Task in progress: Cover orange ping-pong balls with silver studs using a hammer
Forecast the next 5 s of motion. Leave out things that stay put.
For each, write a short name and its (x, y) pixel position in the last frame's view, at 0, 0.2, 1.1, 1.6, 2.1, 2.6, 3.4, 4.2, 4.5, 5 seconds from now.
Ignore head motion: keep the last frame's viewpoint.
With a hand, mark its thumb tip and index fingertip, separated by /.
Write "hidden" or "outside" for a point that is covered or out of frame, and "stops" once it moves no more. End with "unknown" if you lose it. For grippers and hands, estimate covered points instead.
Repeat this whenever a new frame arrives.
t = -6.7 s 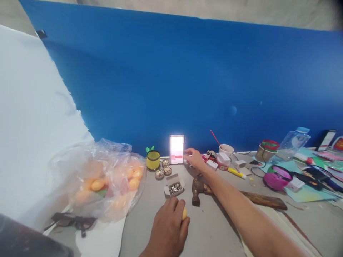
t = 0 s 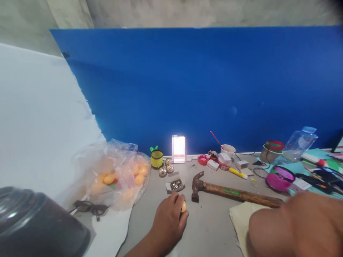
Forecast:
orange ping-pong ball with silver studs: (183, 206) (183, 208) (180, 205) (183, 201) (183, 202) (186, 201) (188, 201) (186, 205) (188, 205) (182, 201)
left hand: (183, 214)/(185, 206) (183, 214)/(185, 205) (184, 211)/(186, 199) (187, 211)/(190, 198) (186, 206)/(186, 192) (189, 212)/(187, 193) (188, 208)/(190, 200) (186, 205)/(188, 195) (188, 206)/(189, 197) (187, 212)/(187, 195)

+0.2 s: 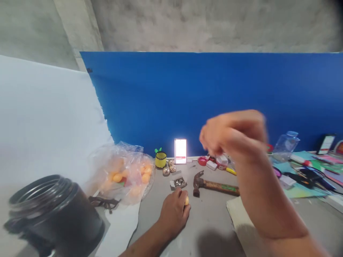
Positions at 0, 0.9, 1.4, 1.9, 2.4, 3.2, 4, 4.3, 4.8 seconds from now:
orange ping-pong ball with silver studs: (186, 201) (184, 197) (186, 194) (186, 195) (189, 193) (191, 193) (189, 196) (191, 196) (185, 193)
claw hammer with wooden handle: (221, 188) (221, 188) (221, 188) (221, 188) (221, 188) (221, 188) (221, 188) (221, 188) (232, 189)
left hand: (186, 206)/(188, 198) (188, 202)/(189, 192) (191, 200)/(192, 191) (189, 196)/(189, 186) (192, 201)/(190, 187) (191, 198)/(192, 192) (190, 195)/(190, 188) (191, 196)/(191, 190) (191, 202)/(190, 188)

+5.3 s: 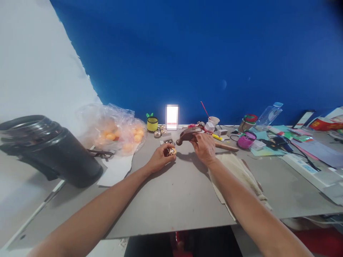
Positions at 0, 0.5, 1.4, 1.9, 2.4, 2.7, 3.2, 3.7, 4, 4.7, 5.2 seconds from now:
left hand: (176, 156)/(175, 148) (176, 155)/(175, 151) (175, 155)/(176, 149) (175, 155)/(176, 148) (175, 157)/(174, 145) (174, 158)/(175, 151) (175, 158)/(173, 154) (173, 156)/(174, 151) (174, 157)/(174, 152) (177, 159)/(173, 157) (177, 159)/(173, 157)
right hand: (191, 139)/(192, 135) (188, 141)/(187, 138) (187, 141)/(187, 139) (186, 142)/(185, 139) (187, 141)/(186, 138) (186, 141)/(186, 140) stops

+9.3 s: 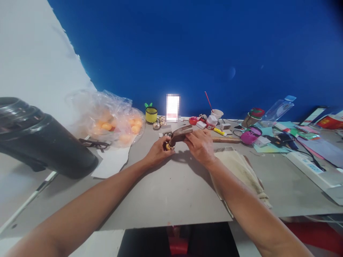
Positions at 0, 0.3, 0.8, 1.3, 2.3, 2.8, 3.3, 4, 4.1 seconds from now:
right hand: (185, 136)/(186, 136) (188, 134)/(190, 132) (188, 135)/(189, 132) (187, 135)/(188, 134) (185, 136)/(187, 136) (188, 135)/(190, 134) (191, 133)/(193, 130) (189, 134)/(191, 132) (189, 134)/(190, 132)

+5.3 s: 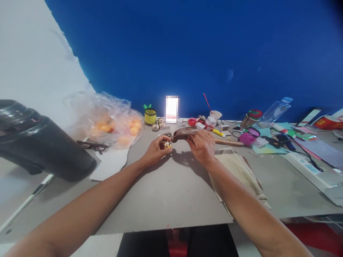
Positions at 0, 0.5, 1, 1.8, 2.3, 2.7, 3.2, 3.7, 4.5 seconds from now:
claw hammer with wooden handle: (205, 138) (202, 140) (203, 141) stops
right hand: (187, 136)/(189, 136) (185, 138)/(186, 135) (185, 138)/(186, 135) (183, 140)/(185, 139) (183, 141)/(185, 141) (183, 141)/(185, 141) (184, 139)/(187, 140) (183, 141)/(185, 141) (183, 142)/(185, 141)

